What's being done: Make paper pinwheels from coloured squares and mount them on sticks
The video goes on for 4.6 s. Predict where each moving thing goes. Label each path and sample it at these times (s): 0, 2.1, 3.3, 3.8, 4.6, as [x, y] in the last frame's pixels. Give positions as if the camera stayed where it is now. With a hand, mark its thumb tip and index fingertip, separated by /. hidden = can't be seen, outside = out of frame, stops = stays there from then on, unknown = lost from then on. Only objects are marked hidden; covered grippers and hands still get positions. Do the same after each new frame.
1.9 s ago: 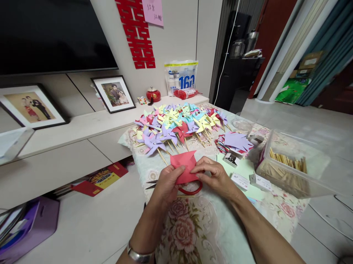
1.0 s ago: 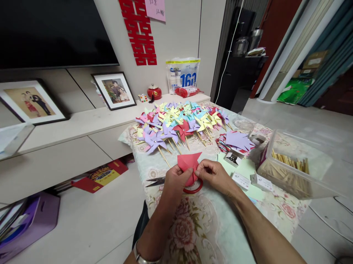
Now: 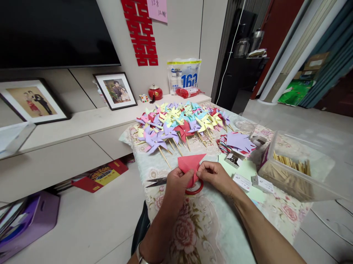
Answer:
red paper pinwheel: [191, 166] [197, 174] [188, 165] [185, 166] [190, 169]
left hand: [195, 170]/[194, 172] [201, 174]/[195, 176] [190, 164]/[188, 166] [189, 165]/[187, 167] [196, 170]/[195, 170]
right hand: [196, 174]/[199, 177] [200, 177]/[194, 154] [200, 166]/[201, 150] [196, 172]/[192, 172] [196, 172]/[198, 176]

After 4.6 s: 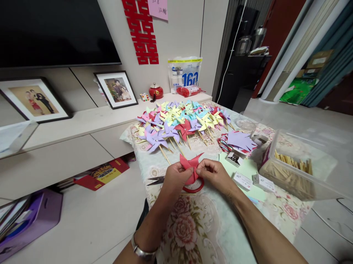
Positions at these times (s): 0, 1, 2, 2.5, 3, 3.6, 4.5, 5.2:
red paper pinwheel: [191, 167] [192, 168] [194, 175] [194, 179] [196, 176] [195, 167] [185, 166] [185, 167]
left hand: [197, 169]/[195, 168] [200, 170]/[198, 167] [194, 175]/[192, 177] [192, 182]/[188, 181] [198, 168]/[193, 172] [203, 167]/[201, 168] [187, 164]/[188, 165] [191, 166]/[190, 167]
right hand: [197, 171]/[199, 174] [198, 172]/[200, 174] [209, 157]/[208, 147] [196, 180]/[190, 159] [198, 175]/[195, 154] [198, 168]/[200, 149] [195, 170]/[194, 151] [194, 174]/[191, 174]

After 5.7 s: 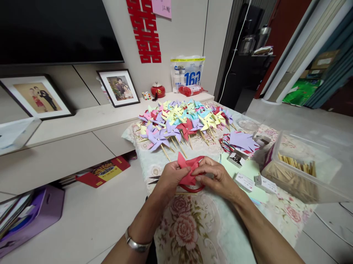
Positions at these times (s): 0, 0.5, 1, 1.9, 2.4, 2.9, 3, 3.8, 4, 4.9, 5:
red paper pinwheel: [189, 169] [189, 170] [190, 169] [190, 171] [191, 155] [203, 153] [205, 155] [211, 157] [211, 158] stops
left hand: [196, 167]/[195, 167] [196, 170]/[195, 169] [196, 169]/[195, 168] [197, 170]/[195, 168] [197, 156]/[193, 157] [206, 151]/[203, 154] [209, 153]/[205, 155] [215, 156]/[210, 158] [214, 156]/[211, 158] stops
right hand: [196, 177]/[191, 177] [197, 176]/[198, 179] [201, 175]/[199, 177] [201, 175]/[200, 178] [208, 158]/[207, 161] [235, 155]/[232, 159] [238, 157]/[235, 160] [236, 158]/[234, 162] [236, 159]/[234, 163] [238, 157]/[236, 162] [239, 157]/[237, 162]

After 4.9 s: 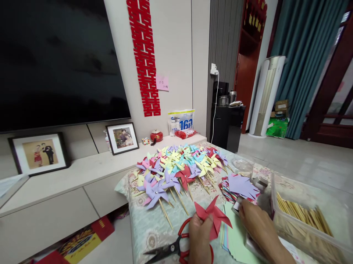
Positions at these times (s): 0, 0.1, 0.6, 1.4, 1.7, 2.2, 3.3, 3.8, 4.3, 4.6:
red paper pinwheel: [213, 216] [212, 216] [213, 216] [212, 215] [212, 214] [205, 212] [207, 211] stops
left hand: [215, 212]/[212, 212] [214, 211]/[213, 211] [214, 211]/[214, 211] [212, 213]/[210, 220] [214, 212]/[214, 218] [209, 208]/[208, 207] [213, 212]/[211, 210] stops
right hand: [243, 207]/[243, 214] [243, 207]/[243, 214] [244, 205]/[244, 211] [216, 208]/[218, 219] [218, 207]/[220, 216] [225, 204]/[226, 205] [214, 211]/[215, 217] [215, 211]/[217, 218] stops

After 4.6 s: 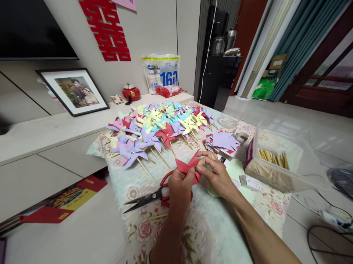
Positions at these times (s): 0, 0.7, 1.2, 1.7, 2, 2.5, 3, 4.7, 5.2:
right hand: [197, 166]/[199, 172] [197, 167]/[200, 172] [195, 168]/[198, 160] [194, 167]/[196, 149] [195, 167]/[195, 150] [195, 168]/[195, 153] [195, 168]/[194, 156] unknown

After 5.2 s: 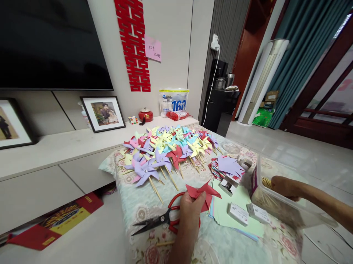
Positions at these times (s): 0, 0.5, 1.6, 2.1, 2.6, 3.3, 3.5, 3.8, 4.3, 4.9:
red paper pinwheel: [203, 194] [203, 193] [203, 190] [199, 190] [215, 195] [206, 215] [204, 222] [205, 228] [224, 207] [238, 185]
wooden stick: hidden hidden hidden hidden [198, 202] [195, 185] [191, 189] [190, 191] [190, 198] [207, 211]
left hand: [207, 191]/[204, 188] [208, 190]/[204, 187] [205, 190]/[203, 187] [204, 191]/[202, 187] [186, 183]/[198, 183] [183, 182]/[184, 180] [190, 183]/[189, 178] [190, 183]/[189, 177] [189, 183]/[191, 184] [192, 212]/[193, 206]
right hand: [272, 183]/[283, 189] [282, 180]/[283, 185] [205, 176]/[201, 181] [202, 191]/[204, 193] [215, 193]/[215, 191] [207, 213]/[207, 209] [206, 221]/[205, 215] [208, 229]/[206, 221] [224, 208]/[221, 205] [232, 185]/[233, 187]

